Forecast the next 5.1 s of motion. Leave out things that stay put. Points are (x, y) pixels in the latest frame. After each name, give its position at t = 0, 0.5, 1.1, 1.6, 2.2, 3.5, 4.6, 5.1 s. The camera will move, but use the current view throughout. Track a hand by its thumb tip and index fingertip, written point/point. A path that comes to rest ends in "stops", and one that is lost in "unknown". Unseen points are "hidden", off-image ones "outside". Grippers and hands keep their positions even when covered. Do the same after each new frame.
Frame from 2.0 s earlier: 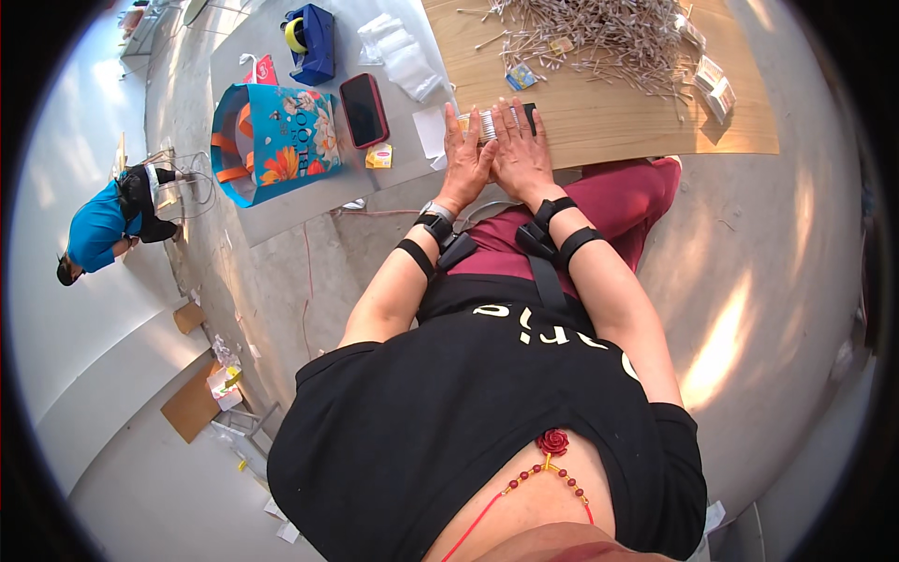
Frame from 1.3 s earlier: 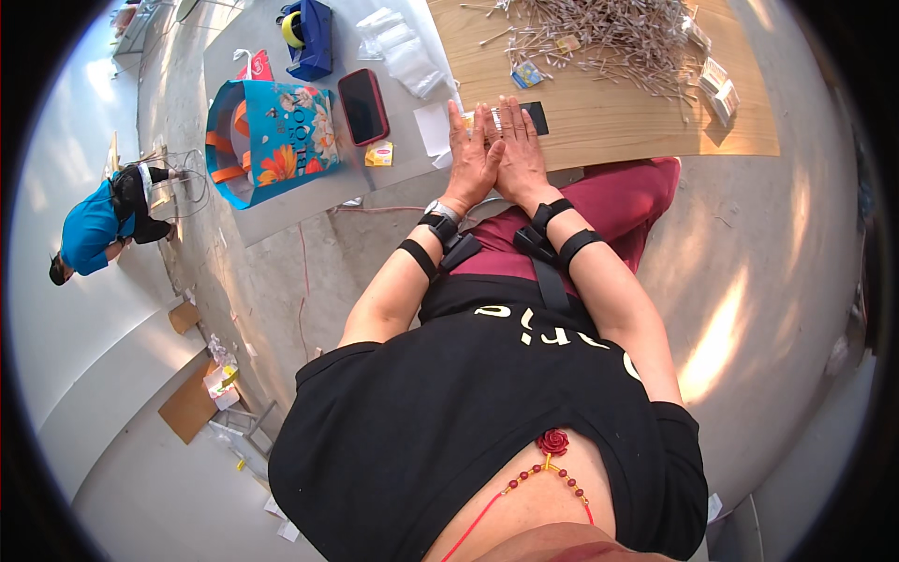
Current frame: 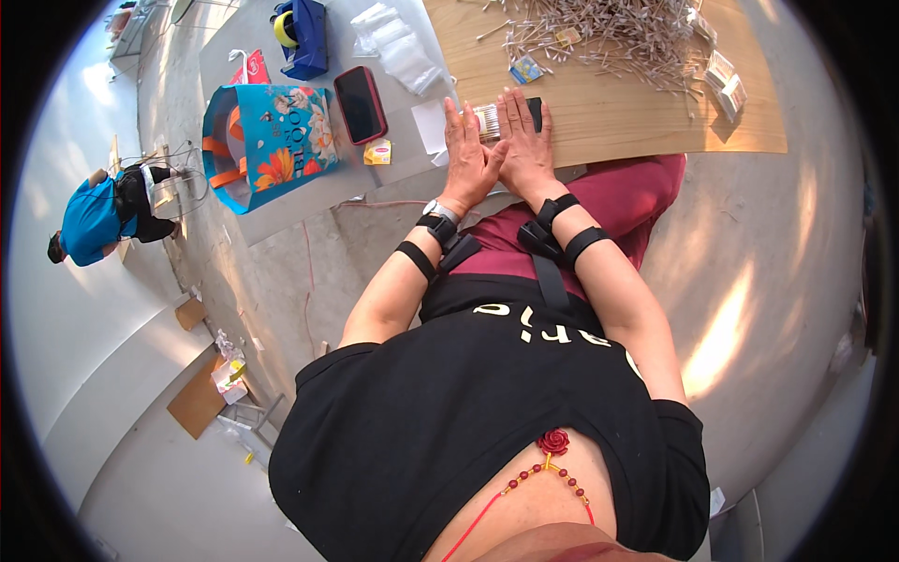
right hand: (482, 145)/(501, 98) (492, 145)/(501, 97) (491, 144)/(498, 100) (494, 141)/(499, 99) (504, 136)/(514, 95) (588, 121)/(584, 109) (596, 120)/(607, 102) (594, 119)/(604, 103)

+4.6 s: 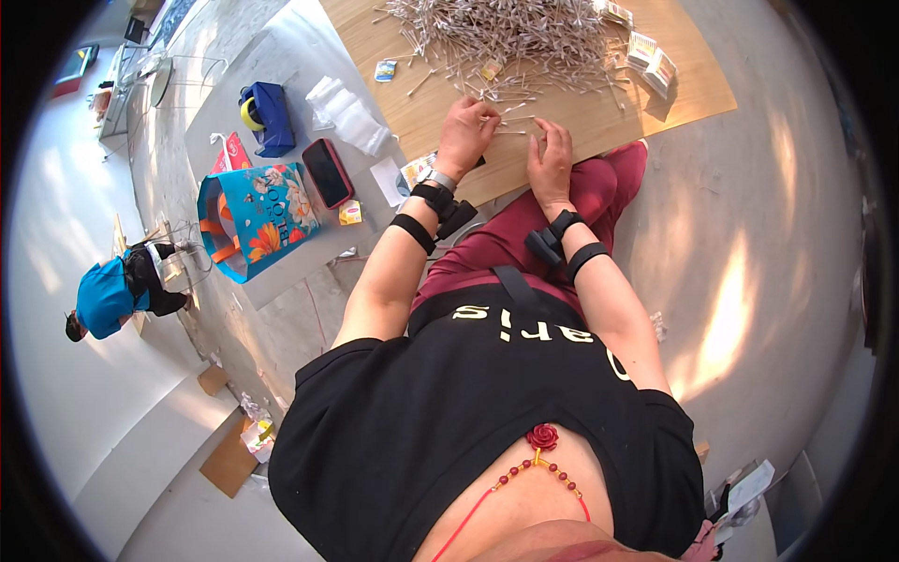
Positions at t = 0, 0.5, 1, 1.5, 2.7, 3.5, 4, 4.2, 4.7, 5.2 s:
left hand: (497, 121)/(493, 117) (469, 105)/(464, 96) (458, 134)/(456, 127) (486, 147)/(484, 140) (484, 127)/(482, 121) (452, 110)/(451, 105) (476, 116)/(474, 112) (479, 122)/(477, 117) (497, 141)/(494, 137) (487, 113)/(482, 107)
right hand: (533, 139)/(538, 120) (530, 140)/(536, 121) (522, 140)/(526, 129) (522, 143)/(525, 132) (514, 127)/(514, 121) (510, 108)/(515, 105) (515, 107)/(518, 107) (519, 107)/(523, 107) (516, 127)/(518, 124) (541, 110)/(544, 106)

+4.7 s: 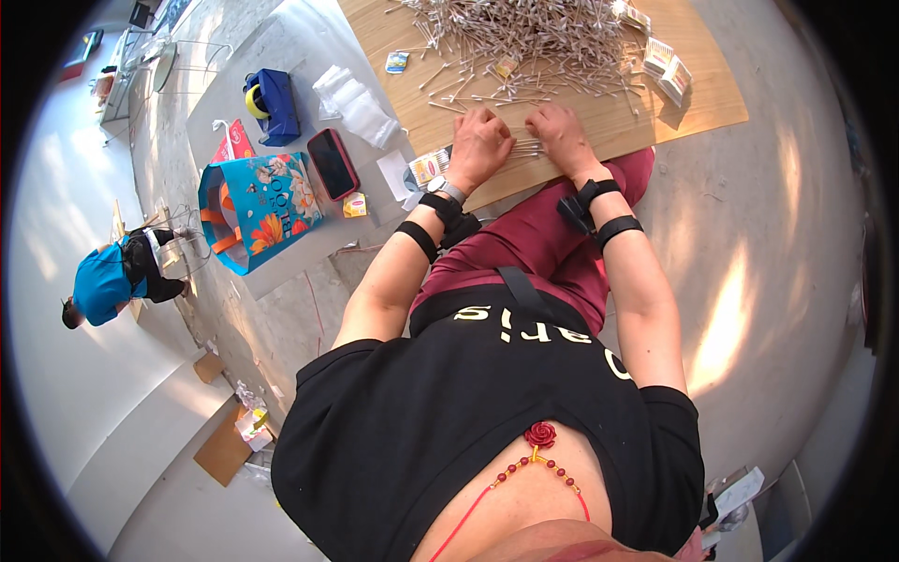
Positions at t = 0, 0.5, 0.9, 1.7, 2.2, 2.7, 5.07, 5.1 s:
left hand: (508, 140)/(505, 135) (499, 110)/(495, 105) (462, 92)/(459, 84) (482, 100)/(480, 96) (486, 106)/(484, 101) (476, 117)/(473, 110) (497, 122)/(500, 117) (498, 122)/(501, 117)
right hand: (528, 127)/(530, 123) (553, 111)/(557, 107) (543, 97)/(539, 93) (534, 117)/(530, 113) (525, 126)/(528, 121) stops

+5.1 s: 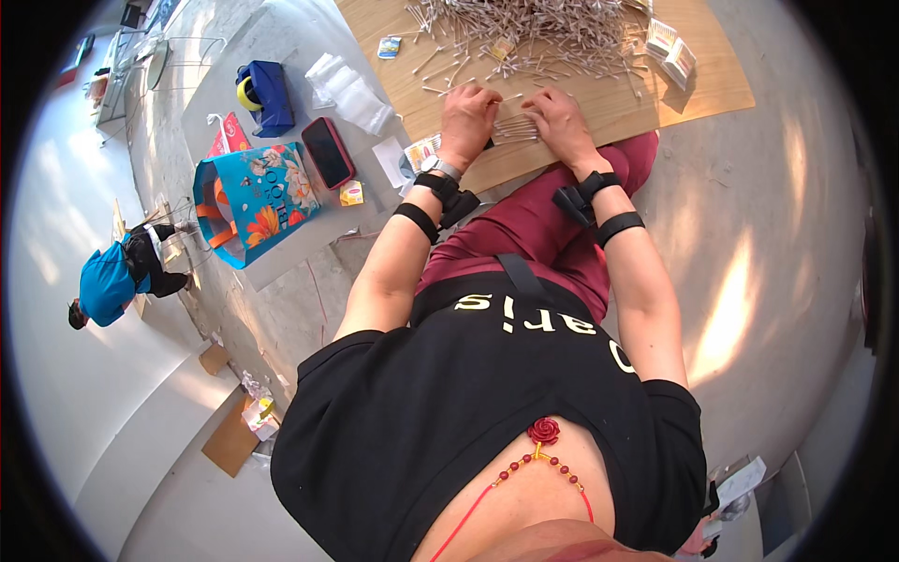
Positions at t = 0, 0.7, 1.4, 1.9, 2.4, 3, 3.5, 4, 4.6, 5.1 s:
left hand: (496, 106)/(499, 100) (501, 116)/(504, 113) (503, 118)/(507, 115) (431, 99)/(427, 89) (434, 92)/(432, 85) (466, 102)/(470, 95) (460, 65)/(456, 61) (487, 82)/(487, 77) (491, 60)/(494, 55) (482, 59)/(482, 56)
right hand: (527, 114)/(527, 106) (540, 140)/(545, 132) (544, 137)/(545, 119) (511, 114)/(510, 98) (477, 88)/(471, 82) (503, 57)/(505, 54) (523, 107)/(521, 102) (533, 80)/(533, 73) (528, 73)/(528, 68) (553, 49)/(554, 46)

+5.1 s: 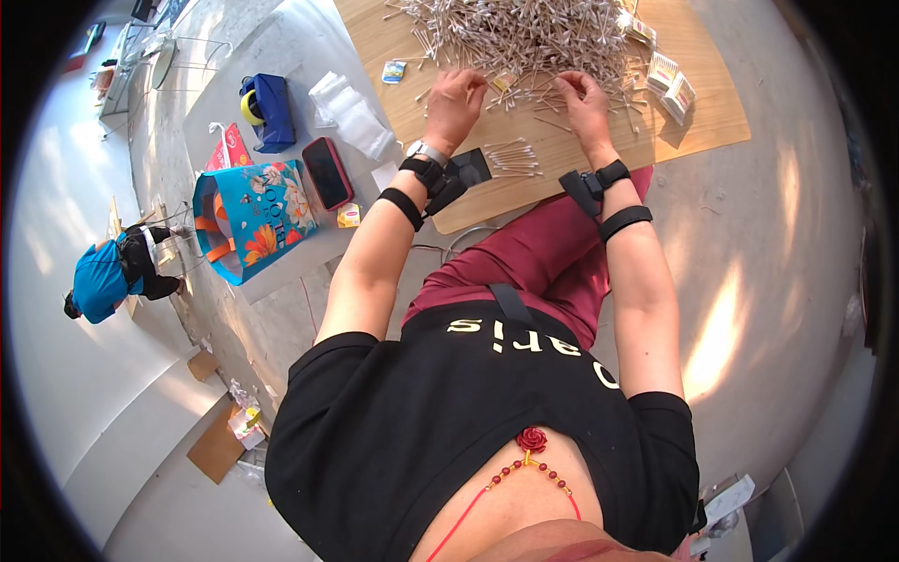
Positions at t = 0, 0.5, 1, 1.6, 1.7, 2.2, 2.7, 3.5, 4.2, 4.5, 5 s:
left hand: (484, 89)/(484, 86) (500, 138)/(498, 133) (488, 109)/(482, 104) (485, 116)/(482, 113) (488, 118)/(487, 116) (506, 144)/(503, 139) (506, 143)/(502, 139) (510, 151)/(498, 129) (519, 168)/(508, 131) (533, 183)/(511, 128) (538, 188)/(524, 131)
right hand: (554, 82)/(555, 78) (518, 120)/(519, 115) (537, 116)/(534, 110) (545, 144)/(544, 138) (545, 144)/(544, 137) (545, 144)/(544, 138) (546, 143)/(544, 137) (545, 143)/(544, 137) (547, 143)/(546, 136) (553, 144)/(552, 130) (554, 144)/(560, 126)

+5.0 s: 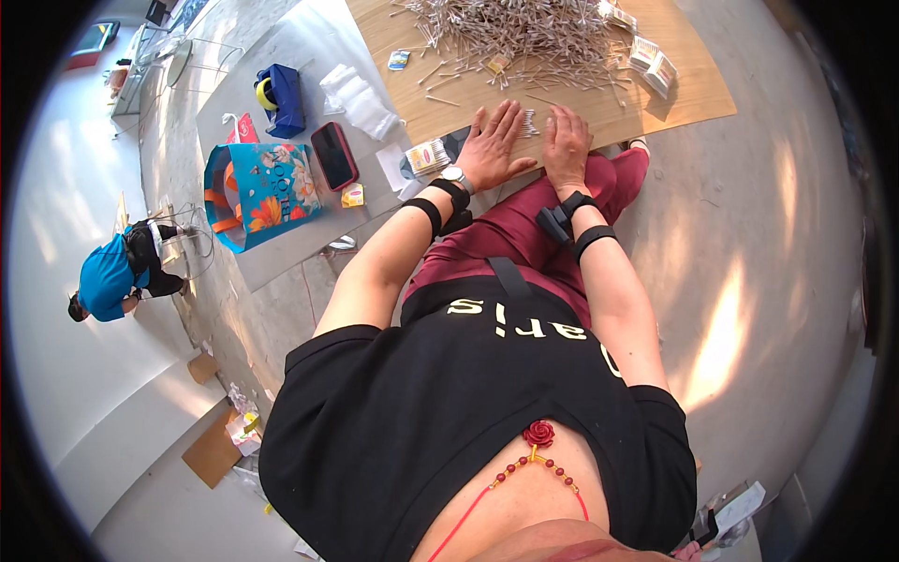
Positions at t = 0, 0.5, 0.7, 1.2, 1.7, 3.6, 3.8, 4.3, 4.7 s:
single cotton swab: hidden hidden hidden hidden hidden hidden hidden (541, 99) (589, 81)
left hand: (534, 164)/(519, 111) (518, 154)/(475, 108) (518, 148)/(479, 107) (515, 148)/(484, 106) (512, 147)/(484, 105) (505, 125)/(503, 123) (505, 125)/(502, 122) (533, 100)/(528, 92) (583, 84)/(581, 72)
right hand: (548, 121)/(553, 105) (522, 138)/(545, 105) unknown

